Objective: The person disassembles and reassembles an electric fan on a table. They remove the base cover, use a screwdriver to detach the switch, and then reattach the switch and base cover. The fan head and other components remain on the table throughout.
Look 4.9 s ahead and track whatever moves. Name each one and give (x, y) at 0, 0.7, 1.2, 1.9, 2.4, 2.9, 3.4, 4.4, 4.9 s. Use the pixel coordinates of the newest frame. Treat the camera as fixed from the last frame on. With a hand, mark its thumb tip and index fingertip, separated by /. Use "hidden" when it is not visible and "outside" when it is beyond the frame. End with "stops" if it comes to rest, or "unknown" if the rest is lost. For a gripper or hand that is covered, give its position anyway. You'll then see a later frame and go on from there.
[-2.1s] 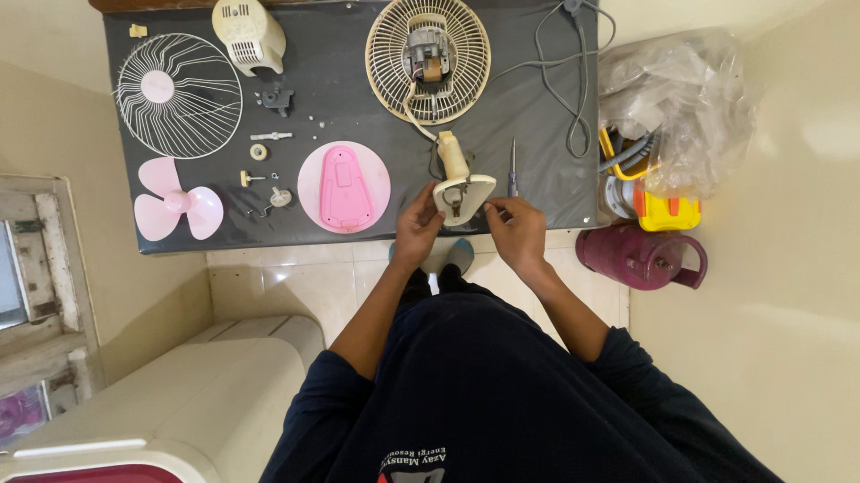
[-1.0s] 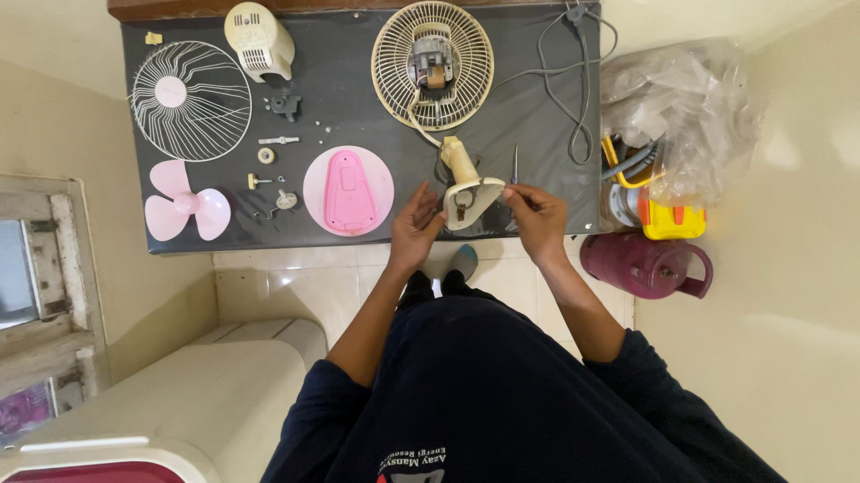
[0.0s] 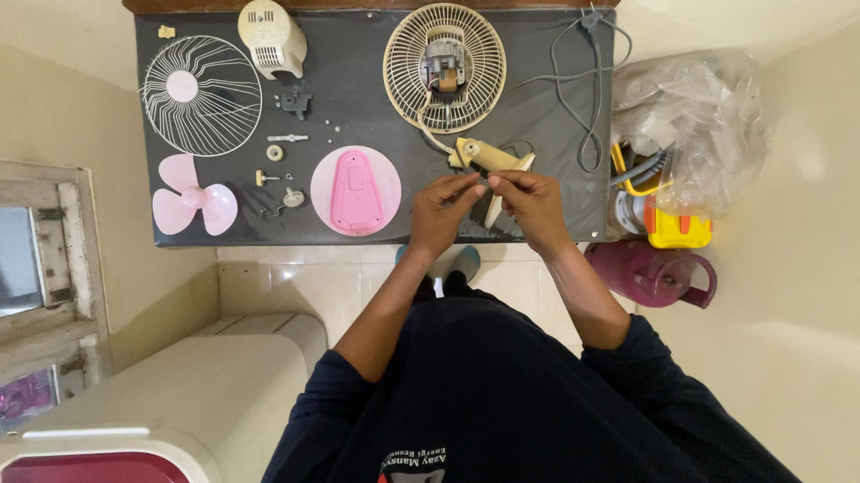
tiny metal screw: (485, 177) (480, 173) (467, 168) (350, 144) hidden hidden hidden (368, 122) (368, 122)
left hand: (480, 191)/(478, 176) (477, 182)/(480, 170) (459, 176)/(459, 169) (346, 146)/(344, 141) (349, 130)/(351, 128) (350, 121)/(352, 124) (348, 145)/(342, 133) (495, 203)/(489, 179) (509, 199)/(506, 172)
right hand: (495, 181)/(489, 176) (489, 175)/(481, 174) (483, 168)/(473, 164) (386, 163)/(387, 150) (371, 141)/(368, 130) (369, 139)/(368, 128) (384, 142)/(383, 129) (528, 197)/(525, 188) (539, 204)/(534, 195)

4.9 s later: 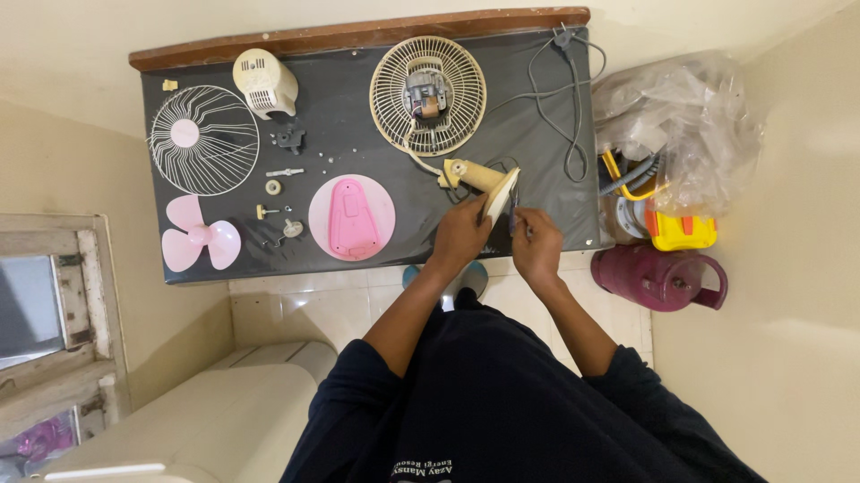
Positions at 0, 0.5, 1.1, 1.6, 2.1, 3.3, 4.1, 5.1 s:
cream fan stand with base plate: (489, 185) (490, 187) (481, 192) (468, 192) (467, 192) (459, 193) (454, 191) (452, 207)
left hand: (492, 217)/(487, 191) (493, 226)/(486, 196) (473, 229)/(467, 193) (455, 222)/(447, 191) (449, 220)/(444, 192) (441, 219)/(437, 192) (436, 217)/(434, 193) (436, 235)/(434, 211)
right hand: (522, 219)/(517, 211) (516, 213)/(513, 206) (489, 205)/(501, 191) (471, 208)/(474, 191) (469, 210)/(473, 199) (458, 214)/(460, 206) (467, 211)/(462, 193) (470, 212)/(463, 203)

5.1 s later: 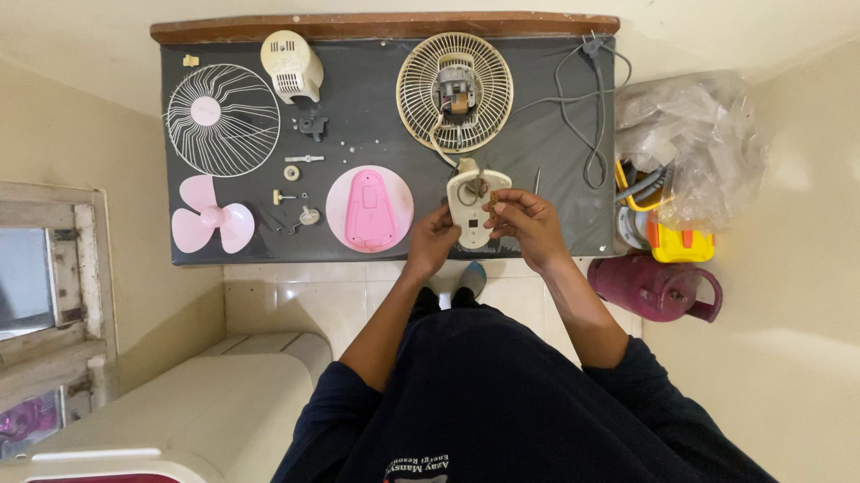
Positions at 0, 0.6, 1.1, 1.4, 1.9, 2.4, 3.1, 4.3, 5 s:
cream fan stand with base plate: (473, 201) (474, 208) (487, 202) (494, 183) stops
small brown switch plate: (490, 207) (493, 206) (498, 200) (495, 197) (487, 196) (440, 192) (368, 158) stops
left hand: (458, 228)/(457, 204) (460, 239)/(458, 216) (463, 235)/(455, 212) (468, 219)/(460, 193) (480, 206)/(483, 191) (420, 200)/(420, 183) (336, 150)/(339, 146) (335, 169)/(332, 152) (445, 211)/(440, 189)
right hand: (501, 205)/(494, 197) (506, 206)/(498, 196) (515, 198)/(503, 193) (512, 194)/(503, 195) (503, 192)/(495, 193) (442, 194)/(436, 183) (349, 150)/(351, 140) (373, 166)/(377, 153) (497, 186)/(499, 178)

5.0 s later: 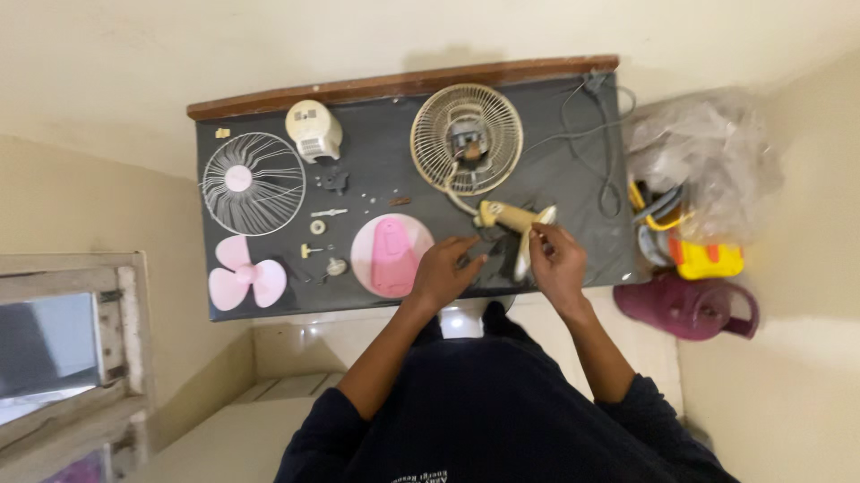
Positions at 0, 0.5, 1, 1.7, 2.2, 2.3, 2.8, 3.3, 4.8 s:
cream fan stand with base plate: (521, 224) (532, 223) (522, 225) (495, 227) (494, 229) (496, 229) (502, 230) (499, 231) (499, 244)
left hand: (484, 260)/(476, 238) (550, 250)/(537, 230) (515, 247)/(501, 216) (487, 249)/(470, 218) (488, 251)/(471, 219) (489, 250)/(472, 220) (490, 250)/(473, 220) (488, 252)/(472, 222) (487, 275)/(480, 249)
right hand: (534, 232)/(534, 223) (578, 231)/(576, 224) (558, 230)/(562, 210) (507, 230)/(512, 214) (508, 228)/(510, 223) (512, 221)/(516, 219) (544, 195)/(545, 198) (555, 184)/(551, 188) (524, 263)/(524, 254)

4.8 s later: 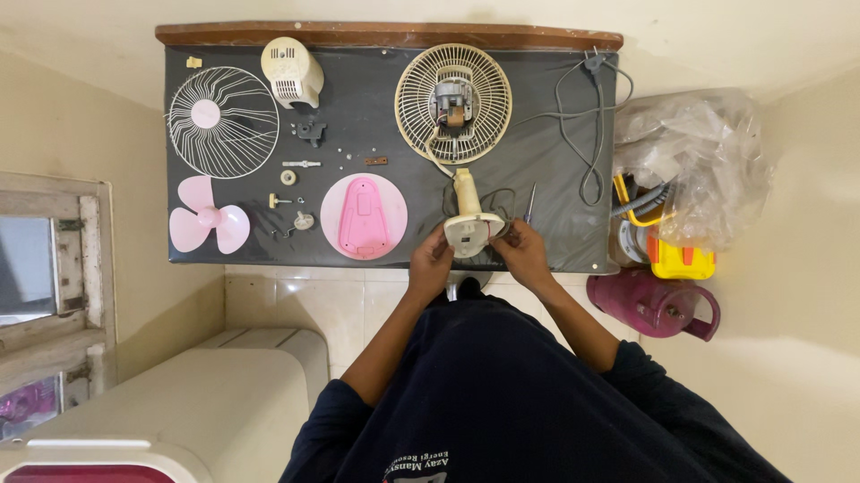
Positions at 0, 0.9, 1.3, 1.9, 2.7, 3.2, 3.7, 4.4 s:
cream fan stand with base plate: (470, 217) (487, 217) (481, 221) (474, 221) (491, 208) stops
fan head with cream rear grille and motor: (453, 103) (453, 103) (453, 103) (453, 103) (455, 99) (458, 102) (454, 105) (468, 93)
left hand: (453, 248)/(450, 220) (461, 255)/(457, 233) (460, 261)/(456, 233) (458, 261)/(455, 234) (420, 123)/(405, 109) (422, 118)/(414, 108) (417, 122)/(413, 113) (441, 112)/(441, 99)
right hand: (492, 239)/(493, 230) (513, 229)/(522, 199) (512, 227)/(514, 213) (514, 236)/(510, 220) (492, 123)/(508, 99) (486, 121)/(510, 96) (492, 122)/(506, 97) (512, 101)/(512, 95)

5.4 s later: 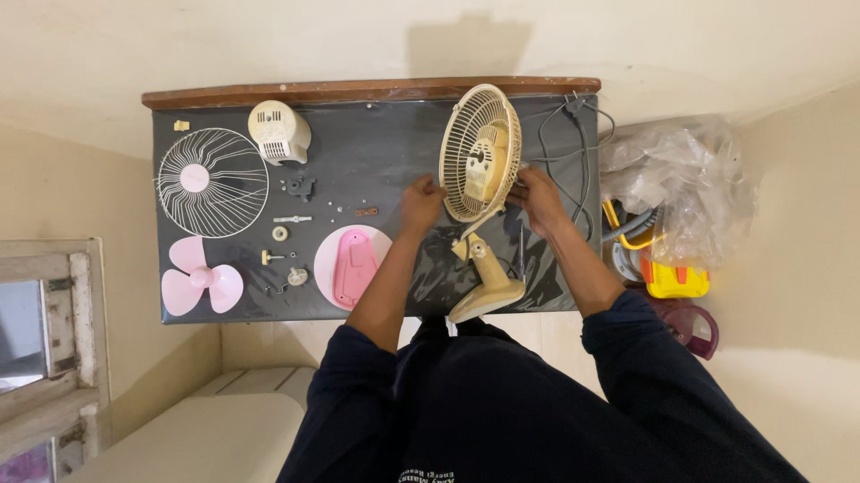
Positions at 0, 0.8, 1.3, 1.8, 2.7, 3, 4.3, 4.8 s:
cream fan stand with base plate: (489, 278) (489, 278) (489, 278) (489, 278) (489, 278) (496, 285) (476, 295) (456, 302)
left hand: (445, 189)/(429, 175) (433, 176)/(426, 164) (412, 175)/(412, 173) (414, 187)/(414, 191) (431, 223)/(409, 206) (481, 329)/(471, 293) (458, 322)/(442, 283) (445, 326)/(425, 285)
right hand: (521, 167)/(508, 169) (529, 161)/(534, 142) (528, 136)/(522, 127) (525, 140)/(516, 130) (538, 186)/(541, 170) (526, 244)/(527, 236) (524, 258)/(530, 249) (468, 305)/(477, 278)

